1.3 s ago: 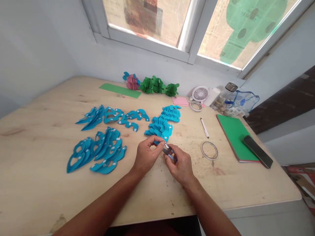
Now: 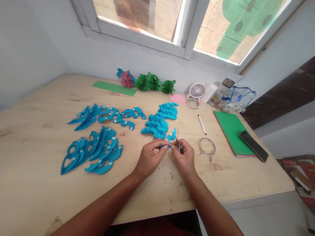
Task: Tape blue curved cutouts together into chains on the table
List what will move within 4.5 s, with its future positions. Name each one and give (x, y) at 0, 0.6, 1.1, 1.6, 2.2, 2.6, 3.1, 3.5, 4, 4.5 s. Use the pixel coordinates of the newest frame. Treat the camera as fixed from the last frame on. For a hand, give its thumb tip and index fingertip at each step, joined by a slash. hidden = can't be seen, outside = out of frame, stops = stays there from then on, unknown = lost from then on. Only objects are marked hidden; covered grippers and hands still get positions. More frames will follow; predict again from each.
left hand: (167, 147)/(172, 147) (168, 147)/(172, 147) (166, 145)/(164, 134) (167, 144)/(165, 143) (168, 145)/(169, 146) (168, 147)/(170, 145) (167, 149)/(171, 145) stops

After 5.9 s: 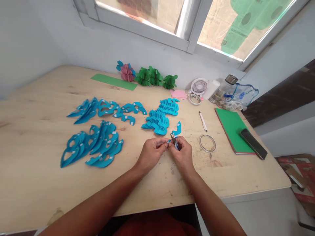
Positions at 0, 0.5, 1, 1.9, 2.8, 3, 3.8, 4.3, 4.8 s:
blue-handled thread snips: (174, 140) (174, 140) (177, 141) (183, 139) (176, 144) (175, 145) (174, 144) stops
blue curved paper cutout: (172, 136) (172, 136) (172, 136) (173, 136) (168, 140) (166, 142) (163, 143) stops
left hand: (169, 145)/(174, 143) (169, 145)/(173, 143) (168, 143)/(171, 142) (169, 143)/(169, 146) (169, 140)/(166, 134) (167, 140)/(164, 132) (166, 136)/(164, 136) (163, 138)/(160, 133) (161, 138)/(167, 132)
right hand: (170, 144)/(170, 147) (170, 144)/(170, 147) (172, 142)/(170, 144) (175, 140)/(177, 135) (168, 146)/(170, 141) (166, 147)/(168, 143) (166, 145)/(167, 143) (167, 144)/(168, 141) (168, 144)/(170, 141)

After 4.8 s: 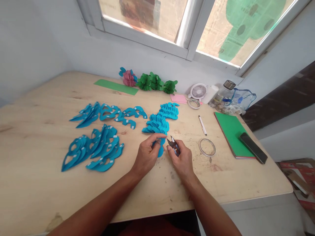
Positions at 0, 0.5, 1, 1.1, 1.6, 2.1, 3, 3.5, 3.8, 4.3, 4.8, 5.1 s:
blue-handled thread snips: (174, 146) (173, 147) (173, 147) (173, 147) (172, 146) (172, 148) (169, 148) stops
left hand: (162, 142)/(167, 136) (162, 143)/(169, 134) (160, 140)/(165, 130) (162, 141)/(166, 130) (163, 142)/(169, 133) (163, 143)/(172, 139) (164, 145)/(168, 145) (164, 145)/(168, 144) (163, 145)/(168, 145) stops
right hand: (168, 148)/(170, 145) (168, 149)/(170, 145) (168, 149)/(170, 145) (167, 148)/(170, 145) (168, 149)/(170, 145) (168, 149)/(169, 147) (167, 151)/(169, 150) stops

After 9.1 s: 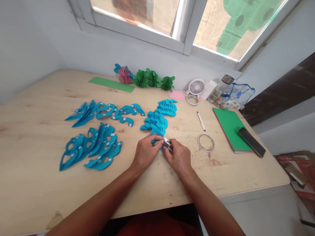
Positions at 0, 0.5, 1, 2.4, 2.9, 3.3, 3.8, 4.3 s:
blue-handled thread snips: (168, 144) (168, 145) (168, 145) (168, 145) (178, 139) (202, 138) (205, 146) (205, 146)
blue curved paper cutout: (156, 142) (156, 143) (157, 143) (157, 142) (160, 143) (161, 145) stops
right hand: (166, 148)/(167, 146) (166, 148)/(168, 147) (165, 149)/(167, 146) (165, 148)/(167, 147) (176, 141)/(178, 140) (199, 139)/(201, 140) (186, 141)/(183, 138) (170, 145)/(168, 145)

